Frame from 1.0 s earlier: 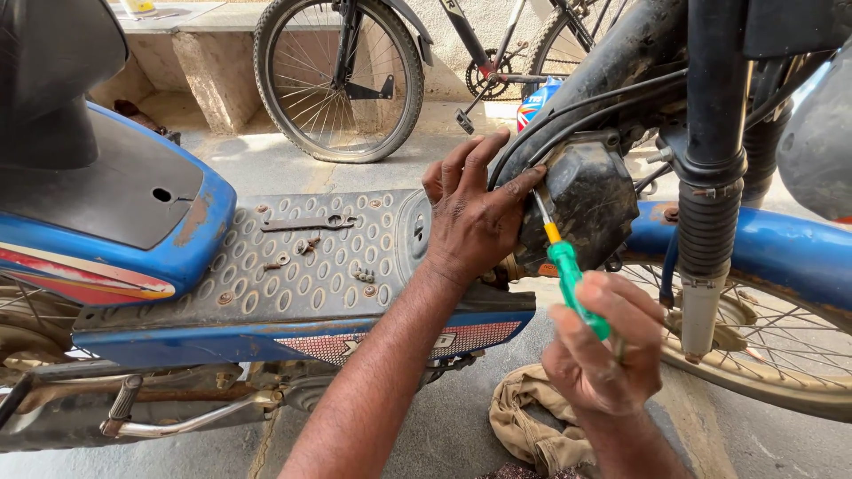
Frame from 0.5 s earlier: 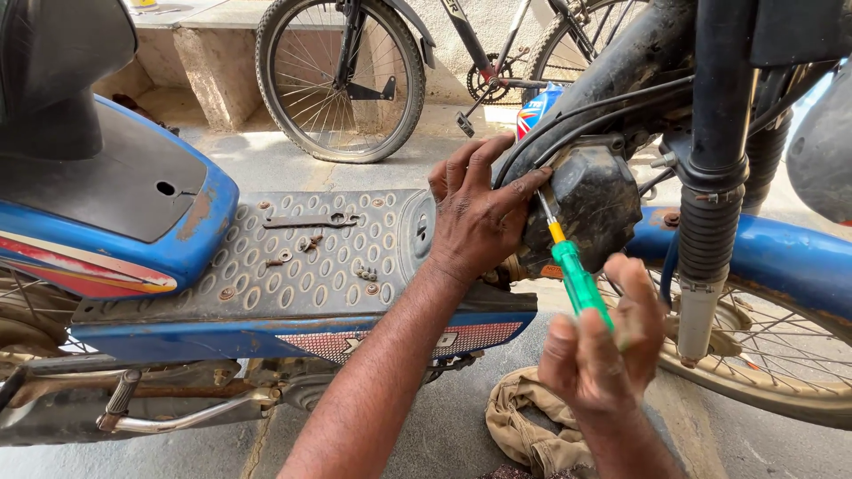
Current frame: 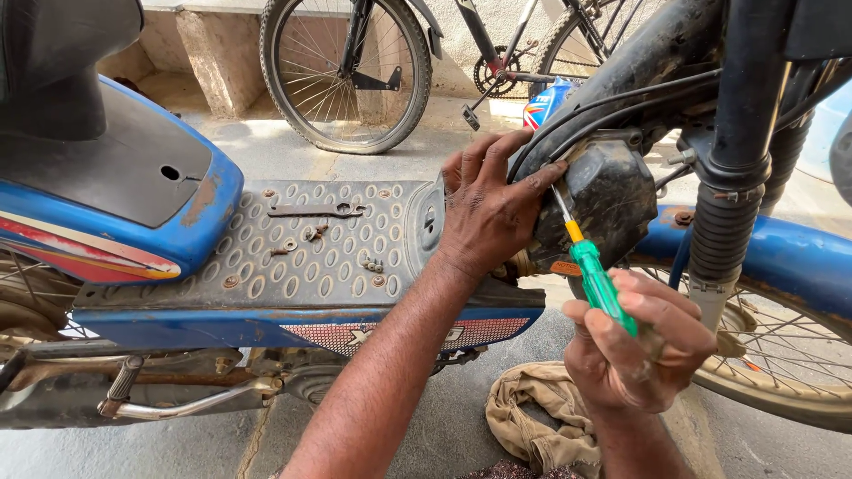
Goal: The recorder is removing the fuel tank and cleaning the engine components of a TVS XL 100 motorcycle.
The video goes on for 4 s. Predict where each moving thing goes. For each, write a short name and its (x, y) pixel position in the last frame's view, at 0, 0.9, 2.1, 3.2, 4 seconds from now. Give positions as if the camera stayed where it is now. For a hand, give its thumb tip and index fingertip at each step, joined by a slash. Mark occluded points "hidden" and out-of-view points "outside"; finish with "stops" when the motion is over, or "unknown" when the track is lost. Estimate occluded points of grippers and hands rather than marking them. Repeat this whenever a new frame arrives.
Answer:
right hand: (576, 310)/(595, 312) (568, 307)/(596, 304) (573, 317)/(590, 311) (579, 318)/(612, 308) (589, 317)/(599, 308)

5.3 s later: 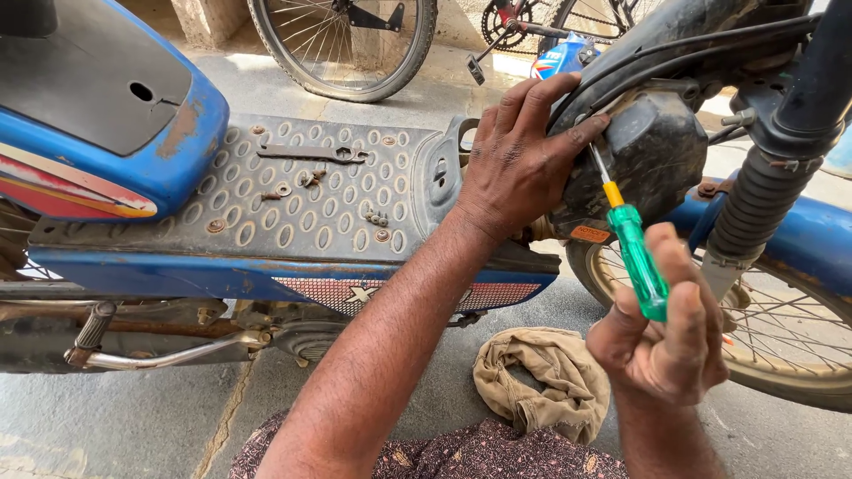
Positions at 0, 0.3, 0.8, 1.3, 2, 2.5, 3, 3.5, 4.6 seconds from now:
green-handled screwdriver: (627, 228) (636, 222) (619, 217) (643, 310) (623, 384) (627, 394) (548, 396) (535, 411) (539, 409)
left hand: (568, 152)/(602, 117) (567, 149)/(602, 116) (559, 150)/(594, 111) (559, 144)/(576, 123) (513, 174)/(516, 157) (402, 197)/(405, 187) (391, 204)/(391, 193) (756, 217)/(757, 131) (716, 201)/(742, 108)
right hand: (607, 295)/(665, 285) (626, 279)/(662, 278) (614, 276)/(648, 273) (649, 377)/(679, 395) (659, 368)/(653, 355) (657, 369)/(649, 358) (566, 366)/(567, 363) (545, 385)/(556, 389) (539, 381)/(546, 391)

